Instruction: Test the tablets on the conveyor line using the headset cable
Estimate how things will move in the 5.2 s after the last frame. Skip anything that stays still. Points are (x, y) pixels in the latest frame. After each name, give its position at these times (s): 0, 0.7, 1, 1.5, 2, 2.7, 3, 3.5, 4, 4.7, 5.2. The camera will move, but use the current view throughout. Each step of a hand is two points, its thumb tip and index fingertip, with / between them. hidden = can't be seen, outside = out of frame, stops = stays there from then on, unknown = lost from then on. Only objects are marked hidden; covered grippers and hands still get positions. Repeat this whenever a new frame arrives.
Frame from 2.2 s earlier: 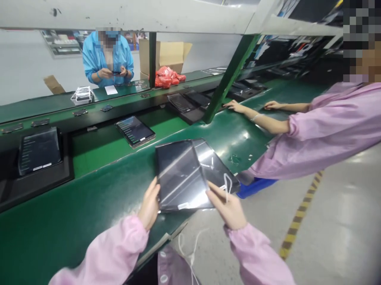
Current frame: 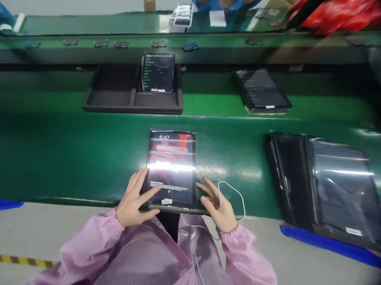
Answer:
black tablet with white label: (171, 169) (172, 168) (171, 177) stops
white headset cable: (241, 202) (235, 197) (234, 200) (215, 217) (234, 179) (236, 157) (239, 184) (204, 220) (227, 185) (238, 195) (237, 188)
left hand: (155, 207)/(160, 186) (150, 174)/(149, 157) (147, 186)/(147, 168) (148, 184)/(152, 168) (148, 187)/(148, 167) (167, 221)/(148, 180) (168, 224)/(149, 180) (168, 222)/(140, 179) (152, 197)/(144, 172) (154, 208)/(146, 172) (153, 185)/(150, 163)
right hand: (198, 198)/(201, 177) (197, 184)/(207, 165) (197, 194)/(206, 175) (218, 185)/(221, 177) (213, 168)/(214, 165) (202, 138)/(202, 137) (200, 164)/(198, 157) (149, 223)/(151, 203) (196, 198)/(188, 188) (213, 175)/(213, 165) (213, 178)/(214, 168)

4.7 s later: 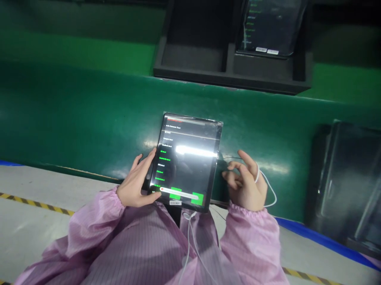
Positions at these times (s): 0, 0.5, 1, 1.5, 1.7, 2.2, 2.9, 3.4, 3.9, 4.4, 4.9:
black tablet with white label: (186, 162) (185, 161) (183, 160) (183, 159) (183, 159) (180, 156) (184, 161) (183, 161) (184, 166) stops
white headset cable: (273, 194) (272, 186) (269, 184) (267, 182) (267, 181) (263, 178) (268, 125) (264, 129) (249, 136) (232, 185) (228, 185)
left hand: (159, 190)/(155, 151) (162, 167)/(161, 142) (157, 158)/(161, 139) (155, 155)/(158, 134) (156, 155)/(162, 137) (160, 166)/(153, 139) (171, 203)/(155, 163) (172, 202)/(152, 161) (170, 203)/(157, 166) (162, 189)/(169, 168) (172, 201)/(161, 168)
right hand: (239, 165)/(240, 153) (238, 168)/(241, 157) (248, 166)/(249, 156) (246, 166)/(246, 157) (245, 166)/(245, 157) (240, 138)/(241, 134) (227, 101)/(226, 102) (231, 97)/(217, 110) (219, 168)/(230, 147) (200, 234)/(192, 224) (234, 136)/(226, 137)

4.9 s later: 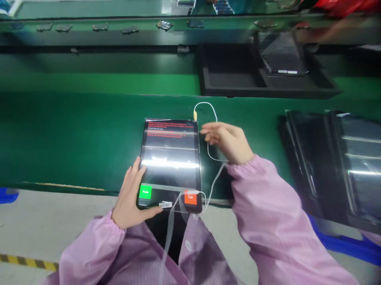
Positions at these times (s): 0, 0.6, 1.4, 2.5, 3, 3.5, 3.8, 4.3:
left hand: (162, 206)/(146, 166) (168, 207)/(137, 172) (167, 209)/(145, 174) (163, 206)/(163, 185) (165, 207)/(154, 178) (152, 195)/(141, 168) (148, 189)/(136, 161) (150, 193)/(141, 165)
right hand: (208, 129)/(202, 133) (193, 112)/(198, 119) (207, 236)/(196, 230) (205, 259)/(196, 261) unknown

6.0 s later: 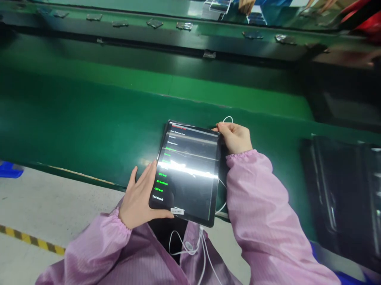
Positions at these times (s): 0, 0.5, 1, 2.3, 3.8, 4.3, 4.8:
black tablet with white label: (186, 172) (187, 172) (189, 172) (191, 173) (190, 171) (190, 172) (201, 191)
white headset cable: (224, 194) (224, 189) (228, 200) (226, 193) (226, 195) (233, 169) (268, 193)
left hand: (175, 218)/(156, 163) (173, 214)/(155, 165) (171, 210)/(157, 164) (170, 188)/(158, 154) (164, 169)/(170, 152) (157, 164)/(160, 151) (158, 166)/(163, 153)
right hand: (213, 121)/(215, 129) (261, 107)/(256, 116) (242, 150)/(234, 154) (270, 164)/(263, 166) (266, 166)/(260, 166) (233, 183)/(223, 187) (264, 202)/(252, 208)

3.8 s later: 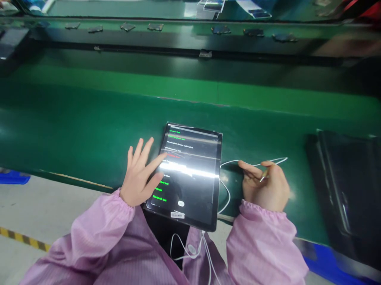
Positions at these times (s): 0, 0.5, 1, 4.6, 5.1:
black tablet with white label: (186, 174) (187, 175) (196, 195) (328, 38) (328, 38)
black tablet with white label: outside outside outside (171, 164) (174, 164)
white headset cable: (228, 196) (233, 169) (270, 195) hidden (222, 145)
left hand: (161, 172)/(168, 155) (155, 167)/(158, 154) (154, 170)/(160, 156) (139, 113)/(149, 111) (149, 149)/(143, 136)
right hand: (268, 165)/(262, 166) (233, 184)/(224, 189) (264, 205)/(253, 211) unknown

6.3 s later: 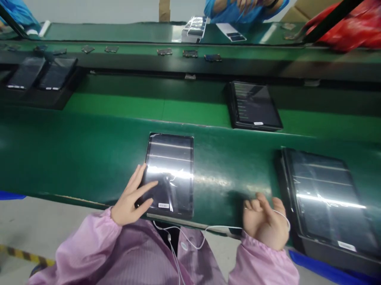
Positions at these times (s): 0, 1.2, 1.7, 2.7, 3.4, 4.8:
white headset cable: (208, 230) (206, 231) (205, 232) (204, 231) (200, 223) (207, 217)
left hand: (150, 198)/(158, 183) (151, 204)/(162, 194) (141, 190)/(151, 178) (138, 183)/(149, 171) (154, 193)/(148, 168) (146, 181)/(141, 161)
right hand: (258, 200)/(272, 198) (254, 201)/(262, 199) (252, 202)/(257, 197) (249, 201)/(254, 199) (203, 169)/(204, 164) (188, 192)/(184, 184)

